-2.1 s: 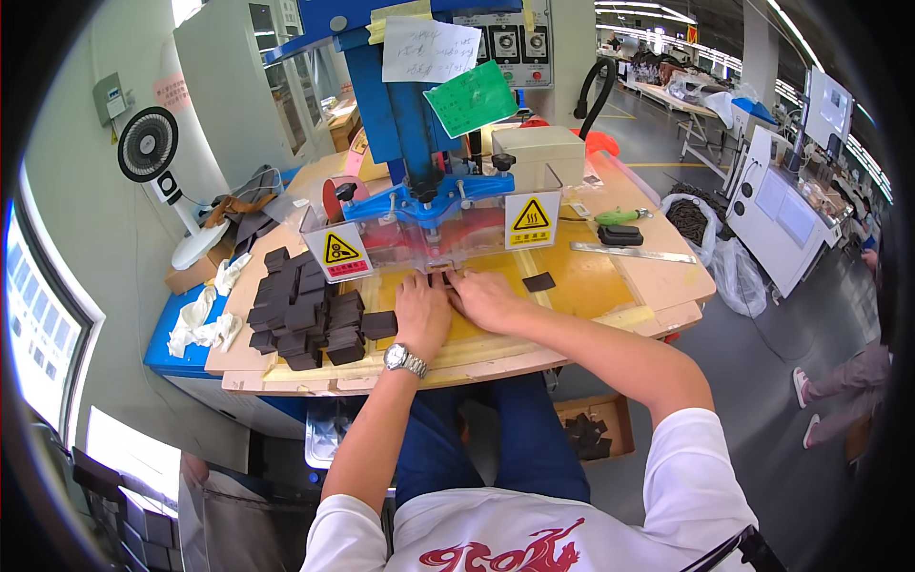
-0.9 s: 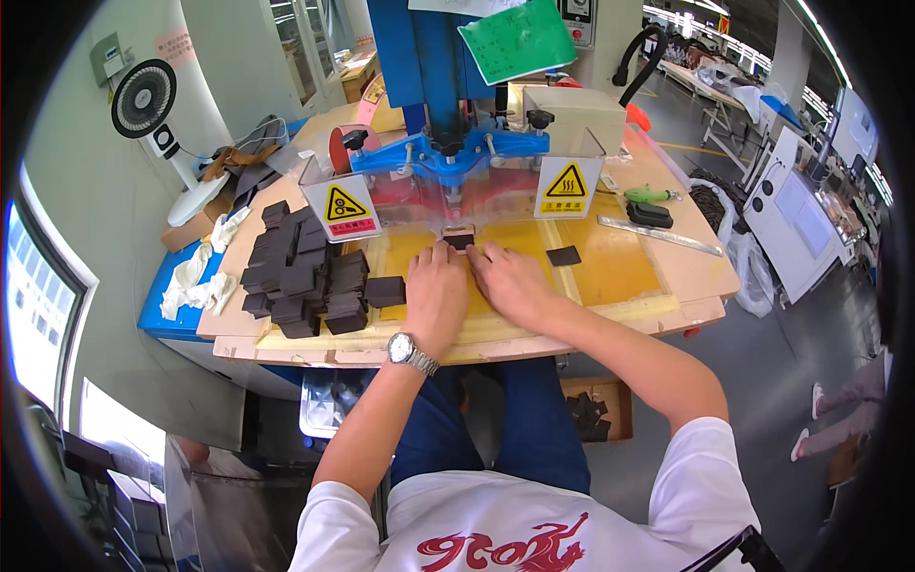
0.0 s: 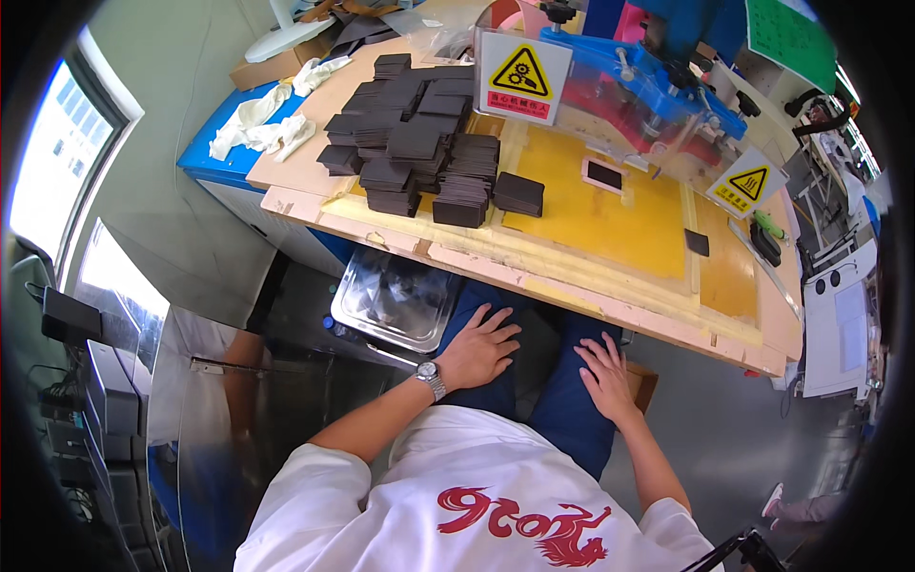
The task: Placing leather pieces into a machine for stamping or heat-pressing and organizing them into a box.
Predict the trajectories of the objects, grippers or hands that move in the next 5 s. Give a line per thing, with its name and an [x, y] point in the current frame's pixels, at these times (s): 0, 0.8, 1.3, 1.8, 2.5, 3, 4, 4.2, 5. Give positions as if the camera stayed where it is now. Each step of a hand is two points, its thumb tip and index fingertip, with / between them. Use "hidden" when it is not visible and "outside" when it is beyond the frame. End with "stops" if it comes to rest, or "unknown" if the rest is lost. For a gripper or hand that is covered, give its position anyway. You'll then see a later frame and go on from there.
left hand: [511, 357]/[518, 342] [520, 274]/[516, 259] [483, 263]/[478, 251] [494, 242]/[480, 234] [491, 243]/[475, 236] [498, 267]/[491, 251] [479, 269]/[484, 256] [502, 269]/[503, 253] [530, 318]/[538, 297]
right hand: [580, 374]/[580, 349] [517, 397]/[518, 391] [487, 375]/[488, 374] [484, 354]/[480, 349] [487, 348]/[486, 343] [483, 361]/[481, 359] [481, 352]/[478, 353] [498, 355]/[494, 348] [518, 367]/[513, 363]

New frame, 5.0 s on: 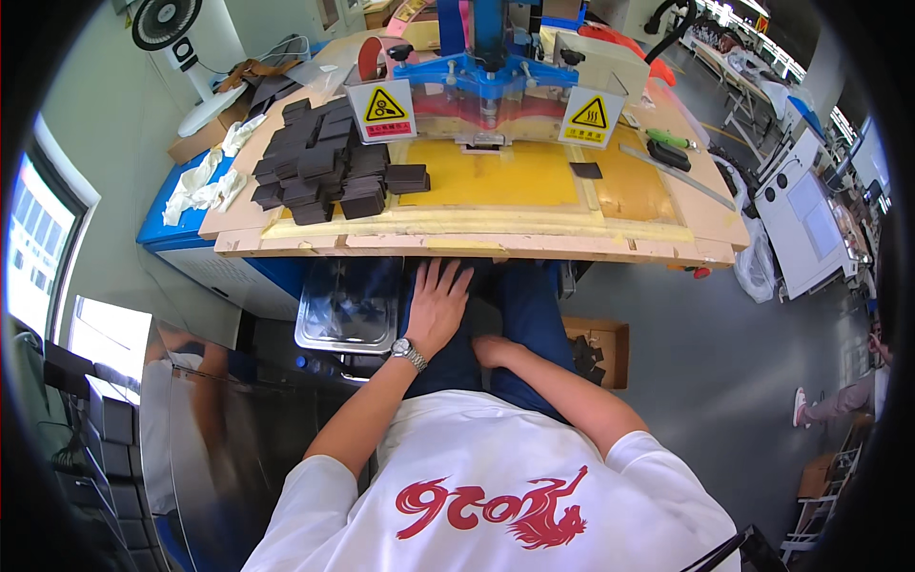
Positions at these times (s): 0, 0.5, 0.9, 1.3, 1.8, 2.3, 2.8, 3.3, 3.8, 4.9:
left hand: [465, 298]/[466, 277] [463, 321]/[459, 291] [461, 321]/[458, 291] [462, 336]/[459, 311] [462, 339]/[462, 319] [466, 340]/[472, 320] [457, 328]/[461, 308] [455, 339]/[458, 319] [457, 347]/[457, 326] [458, 350]/[460, 331]
right hand: [479, 354]/[474, 352] [484, 355]/[483, 354] [482, 354]/[482, 354] [487, 364]/[486, 363] [482, 366]/[486, 365] [480, 356]/[478, 355] [470, 360]/[471, 358] [482, 359]/[481, 359] [490, 367]/[490, 365] [412, 192]/[419, 165]

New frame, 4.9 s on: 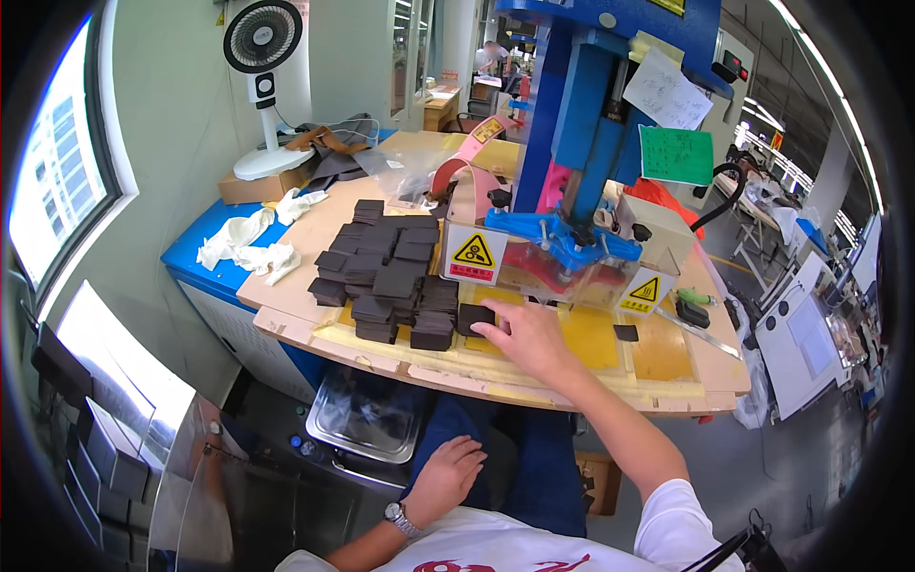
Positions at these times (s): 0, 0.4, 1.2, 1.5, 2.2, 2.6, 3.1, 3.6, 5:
dark leather rectangle: [542, 304] [542, 304] [542, 304] [542, 304] [536, 298] [639, 331] [646, 337] stops
dark leather rectangle: [476, 317] [537, 352] [555, 368] [554, 366] [550, 354] [551, 352] [557, 328] [550, 300] [539, 299]
left hand: [479, 474]/[483, 457] [500, 468]/[510, 453] [535, 379]/[547, 353] [536, 379]/[545, 352] [536, 371]/[542, 343] [537, 367]/[542, 339] [544, 342]/[546, 316] [534, 353]/[544, 319] [518, 313]/[519, 287]
right hand: [477, 332]/[486, 305] [535, 371]/[545, 342] [554, 381]/[561, 359] [555, 379]/[560, 359] [543, 298]/[544, 308] [626, 346]/[625, 356] [569, 356]/[561, 329] [549, 318]/[546, 302] [538, 316]/[544, 307]

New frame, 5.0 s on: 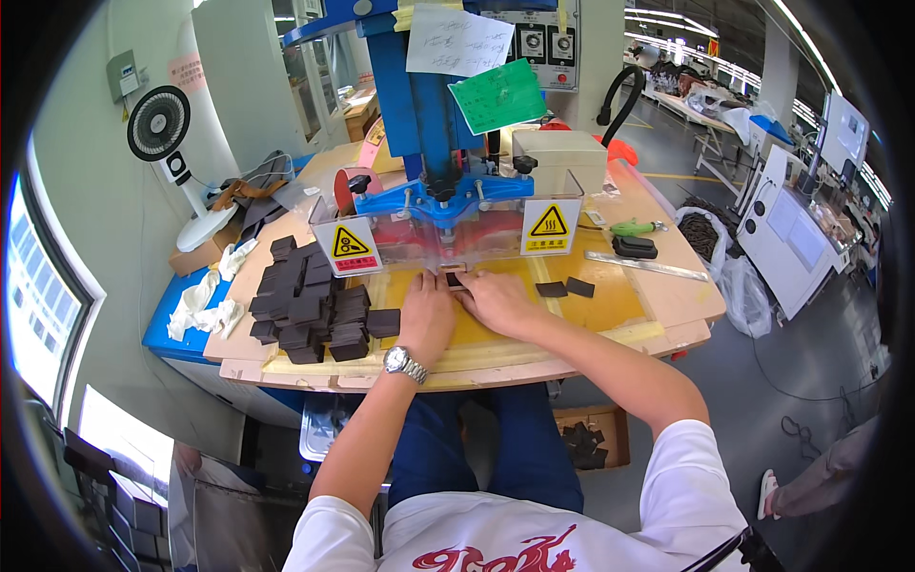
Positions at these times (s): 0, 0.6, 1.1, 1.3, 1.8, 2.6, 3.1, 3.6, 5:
dark leather rectangle: [383, 320] [383, 320] [383, 320] [383, 320] [379, 322] [480, 333] [484, 343] [480, 341] [486, 351]
left hand: [443, 298]/[439, 272] [440, 301]/[436, 281] [467, 363]/[475, 336] [489, 465]/[501, 449] [484, 472]/[488, 467] [483, 447]/[492, 441] [474, 356]/[478, 331] [470, 356]/[469, 335] [483, 366]/[478, 339]
right hand: [462, 295]/[468, 284] [470, 301]/[467, 284] [487, 319]/[481, 305] [448, 333]/[445, 311] [388, 333]/[402, 319] [483, 347]/[485, 321] [482, 356]/[484, 332] [482, 354]/[486, 330] [492, 367]/[492, 342]

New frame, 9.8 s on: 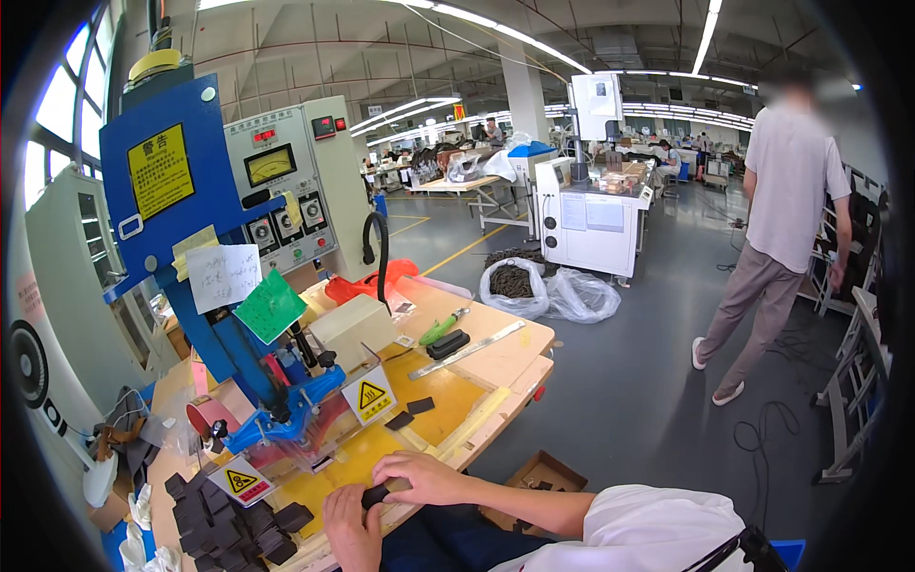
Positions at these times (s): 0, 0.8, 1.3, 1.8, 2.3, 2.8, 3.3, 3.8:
dark leather rectangle: [322, 465] [322, 465] [322, 465] [322, 465] [322, 465] [322, 465] [319, 456] [397, 417]

